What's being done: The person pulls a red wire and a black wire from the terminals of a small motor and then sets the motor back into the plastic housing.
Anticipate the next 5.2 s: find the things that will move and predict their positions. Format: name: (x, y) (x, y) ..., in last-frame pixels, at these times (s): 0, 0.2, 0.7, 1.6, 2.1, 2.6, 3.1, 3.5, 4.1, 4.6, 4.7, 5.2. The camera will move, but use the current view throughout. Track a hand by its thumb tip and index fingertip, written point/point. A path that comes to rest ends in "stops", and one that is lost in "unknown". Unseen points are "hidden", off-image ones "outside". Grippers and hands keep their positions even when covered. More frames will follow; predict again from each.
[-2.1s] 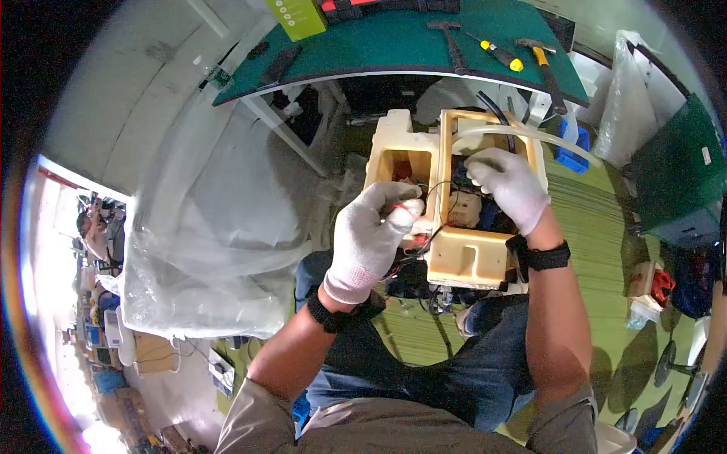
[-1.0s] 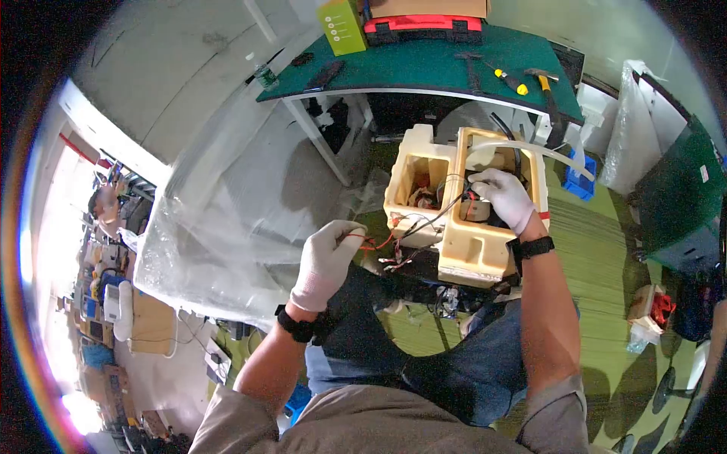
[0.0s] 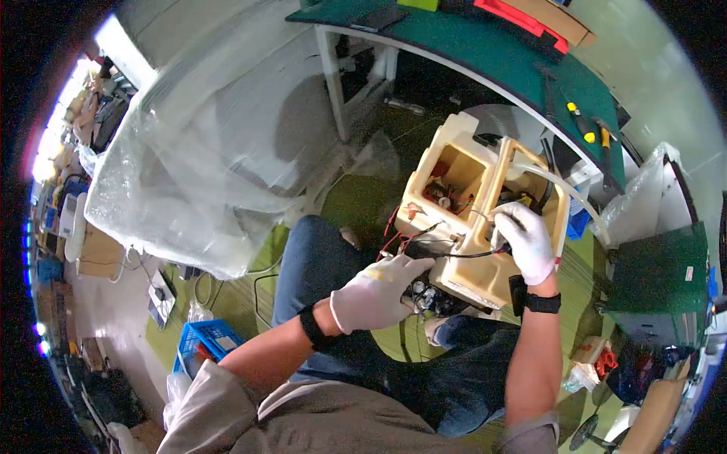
small silver and black motor: (500, 239) (471, 242) (483, 240) (500, 239) (501, 232) (502, 226) (515, 227) (536, 253) (541, 267) (529, 264) (520, 262) (507, 261)
black-sleeved red and black wire pair: (458, 255) (459, 265) (465, 277) (473, 289) (468, 242) (480, 227) (480, 228) (481, 231) (488, 256) (486, 266) (485, 268) (475, 283)
left hand: (410, 307)/(430, 260) (448, 306)/(450, 239) (467, 285)/(460, 279) (457, 325)/(457, 292) (458, 258)/(456, 256) (484, 239)/(483, 237) (476, 241)/(474, 234) (472, 250)/(470, 247) (474, 272)/(470, 255) (482, 281)/(484, 253) (482, 280)/(484, 247) (473, 281)/(468, 271)
right hand: (499, 220)/(493, 221) (466, 240)/(462, 234) (469, 248)/(466, 243) (500, 224)/(502, 223) (509, 226)/(510, 226) (493, 243)/(491, 235) (516, 219)/(513, 223) (538, 218)/(524, 220) (534, 248)/(519, 233) (514, 277)/(503, 242) (510, 268)/(499, 237) (510, 225)/(500, 223)

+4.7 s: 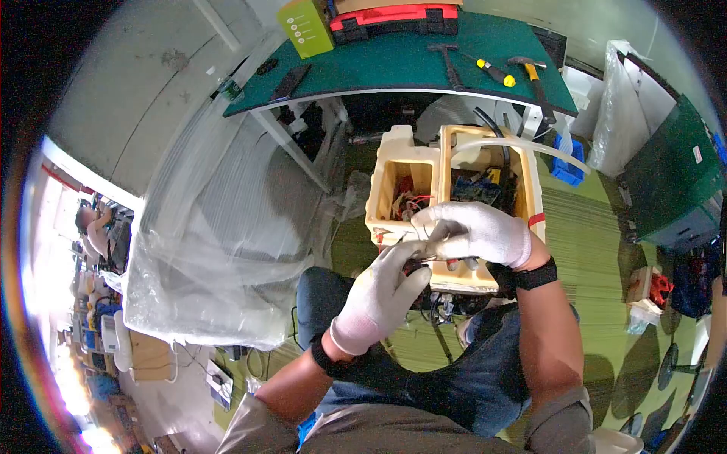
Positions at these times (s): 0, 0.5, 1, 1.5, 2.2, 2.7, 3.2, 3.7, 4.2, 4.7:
small silver and black motor: (452, 243) (450, 247) (434, 242) (450, 253) (465, 229) (493, 205) (521, 196) (494, 199) (509, 187) (520, 193)
black-sleeved red and black wire pair: (420, 262) (429, 278) (408, 252) (436, 269) (439, 241) (460, 212) (493, 204) (467, 209) (480, 191) (495, 197)
left hand: (423, 274)/(417, 244) (425, 277)/(425, 269) (420, 259)/(421, 253) (448, 271)/(448, 262) (451, 245)/(444, 242) (480, 220)/(472, 219) (496, 214)/(497, 210) (476, 214)/(474, 208) (483, 192)/(485, 185) (497, 202)/(500, 195)
right hand: (439, 253)/(423, 230) (432, 213)/(431, 215) (430, 224)/(421, 207) (434, 235)/(434, 211) (472, 218)/(465, 207) (508, 193)/(500, 192) (542, 182)/(536, 188) (502, 183)/(496, 181) (521, 192)/(521, 176) (526, 195)/(524, 179)

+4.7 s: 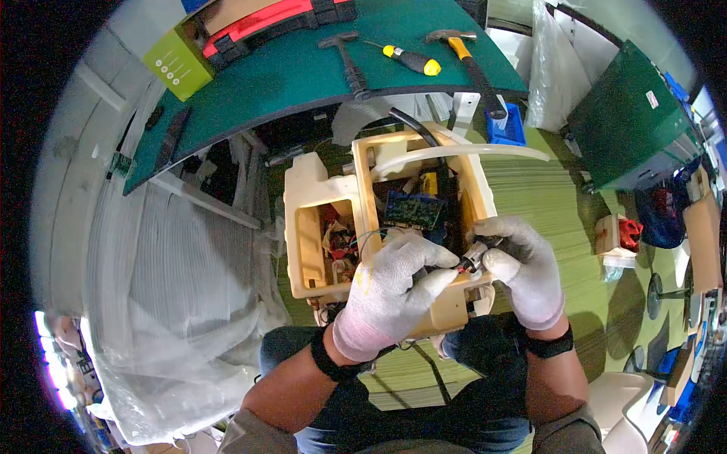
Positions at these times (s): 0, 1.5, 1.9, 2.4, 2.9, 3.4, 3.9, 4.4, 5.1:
small silver and black motor: (476, 254) (362, 253) (352, 256) (359, 258) (360, 262) (362, 260) (363, 262) (354, 266) (323, 240)
black-sleeved red and black wire pair: (441, 269) (372, 309) (378, 313) (372, 320) (373, 322) (372, 325) (377, 331) (368, 337) (367, 310)
left hand: (444, 275)/(447, 265) (391, 268)/(388, 258) (383, 254)/(368, 261) (387, 253)/(380, 264) (374, 246)/(373, 261) (372, 244)/(380, 258) (360, 231)/(373, 255) (361, 229)/(367, 248) (313, 207)/(329, 235)
right hand: (485, 258)/(478, 229) (383, 301)/(394, 283) (393, 302)/(399, 292) (387, 307)/(390, 297) (396, 298)/(399, 294) (386, 308)/(386, 309) (382, 310)/(384, 317) (371, 311)/(375, 323) (406, 267)/(392, 273)

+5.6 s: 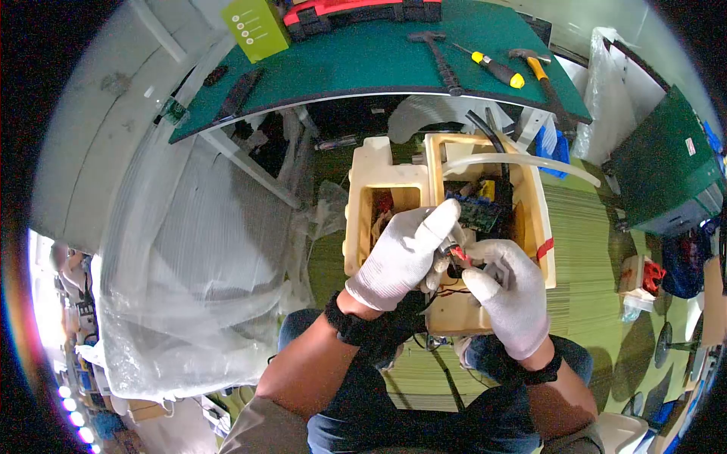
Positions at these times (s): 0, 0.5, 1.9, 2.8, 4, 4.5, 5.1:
small silver and black motor: (449, 242) (460, 255) (440, 232) (444, 232) (475, 241) (499, 279) (523, 326)
black-sleeved red and black wire pair: (434, 296) (442, 298) (436, 296) (436, 312) hidden hidden hidden
left hand: (449, 202)/(455, 247) (473, 224)/(460, 251) (435, 192)/(447, 232) (448, 204)/(450, 226) (486, 254)/(476, 227) (501, 291)/(508, 246) (497, 370)/(501, 300)
right hand: (465, 276)/(469, 255) (476, 270)/(474, 269) (450, 290)/(452, 283) (456, 273)/(452, 297) (510, 249)/(508, 237) (531, 290)/(529, 285) (578, 308)/(553, 330)

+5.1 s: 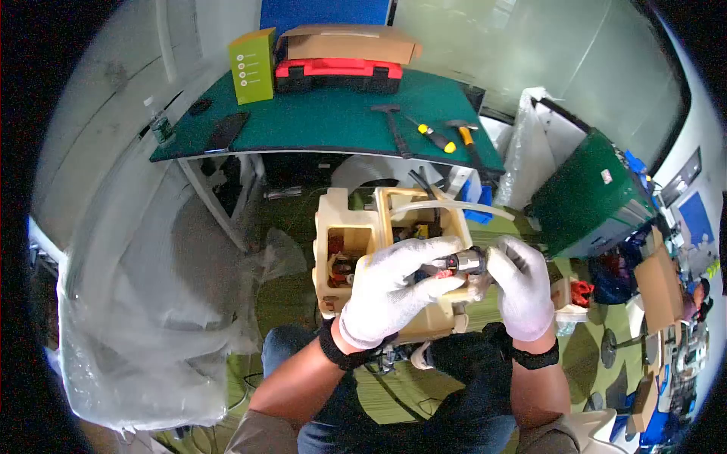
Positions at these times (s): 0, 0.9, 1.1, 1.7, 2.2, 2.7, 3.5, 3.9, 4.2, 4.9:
small silver and black motor: (466, 262) (470, 261) (468, 265) (459, 276) (454, 270) (449, 266) (449, 257) (453, 256) (452, 261) (454, 262)
left hand: (459, 289)/(453, 246) (456, 280)/(446, 262) (459, 291)/(457, 275) (460, 294)/(451, 260) (458, 290)/(446, 261) (457, 276)/(439, 252) (442, 258)/(442, 246) (445, 263)/(442, 246) (442, 259)/(447, 252) (437, 258)/(449, 246)
right hand: (490, 250)/(482, 267) (482, 256)/(469, 261) (469, 260)/(456, 262) (464, 267)/(451, 267) (451, 271)/(451, 259) (452, 275)/(454, 268) (459, 268)/(458, 271) (465, 267)/(469, 259) (466, 274)/(473, 261) (460, 279)/(474, 264)

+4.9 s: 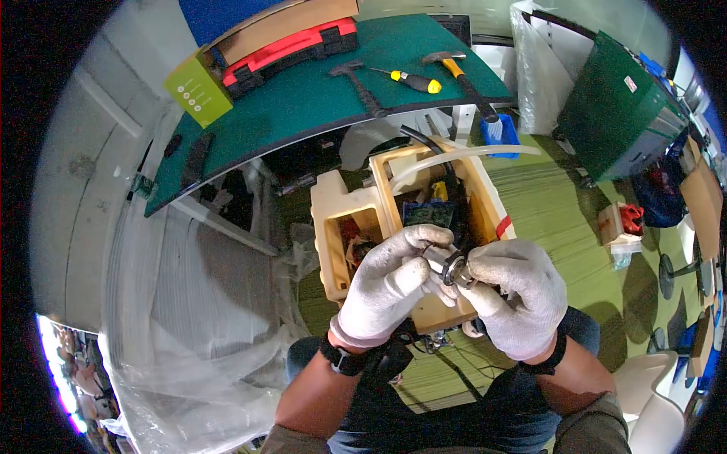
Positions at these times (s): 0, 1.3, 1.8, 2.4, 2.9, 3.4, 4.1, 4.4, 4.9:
small silver and black motor: (446, 263) (453, 274) (456, 274) (459, 275) (444, 266) (448, 269) (456, 273) (457, 272) (448, 262)
left hand: (418, 265)/(443, 233) (453, 297)/(439, 256) (453, 294)/(442, 254) (458, 303)/(440, 260) (448, 289)/(432, 246) (444, 285)/(439, 250) (449, 291)/(444, 258) (455, 294)/(448, 255) (446, 287)/(434, 243)
right hand: (461, 286)/(474, 267) (476, 280)/(482, 266) (477, 279)/(482, 270) (481, 279)/(486, 276) (468, 281)/(479, 252) (474, 275)/(488, 275) (456, 289)/(467, 251) (485, 294)/(478, 256) (504, 262)/(485, 266)

